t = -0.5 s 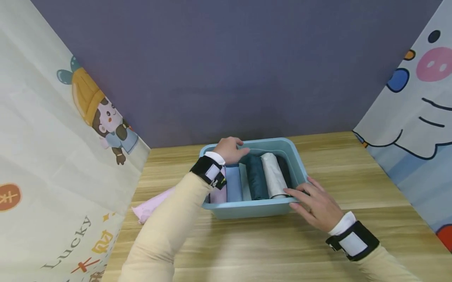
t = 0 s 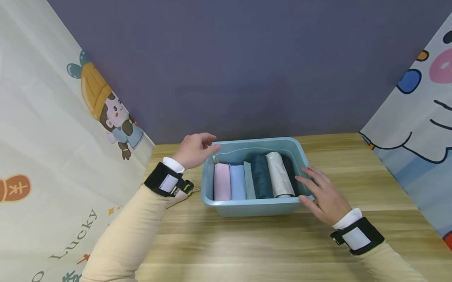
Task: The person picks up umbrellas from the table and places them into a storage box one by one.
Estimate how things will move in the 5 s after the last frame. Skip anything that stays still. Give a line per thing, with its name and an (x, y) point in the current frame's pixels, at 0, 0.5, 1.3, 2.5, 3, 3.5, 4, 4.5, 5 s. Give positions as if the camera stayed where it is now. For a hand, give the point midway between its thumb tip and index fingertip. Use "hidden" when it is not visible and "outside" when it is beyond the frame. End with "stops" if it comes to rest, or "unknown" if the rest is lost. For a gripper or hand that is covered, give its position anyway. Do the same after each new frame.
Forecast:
pink folded umbrella: (172, 201) (172, 201) (168, 199) (179, 208) (181, 208) (182, 207) (184, 206) (185, 206) (186, 200)
left hand: (220, 143) (193, 172) (188, 194) (193, 192) (190, 195) (195, 193) (195, 194) (197, 190) (193, 184)

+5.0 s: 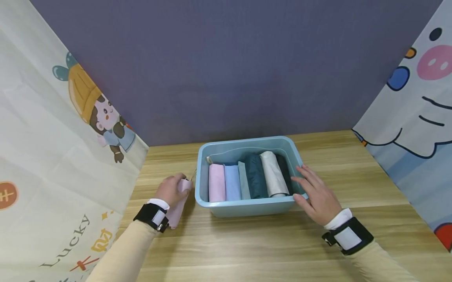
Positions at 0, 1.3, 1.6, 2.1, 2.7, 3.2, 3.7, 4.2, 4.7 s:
pink folded umbrella: (179, 203) (174, 171) (184, 161) (210, 153) (229, 155) (237, 166) (237, 175) (239, 178) hidden
left hand: (188, 186) (173, 151) (184, 140) (212, 128) (234, 131) (242, 143) (244, 153) (244, 163) unknown

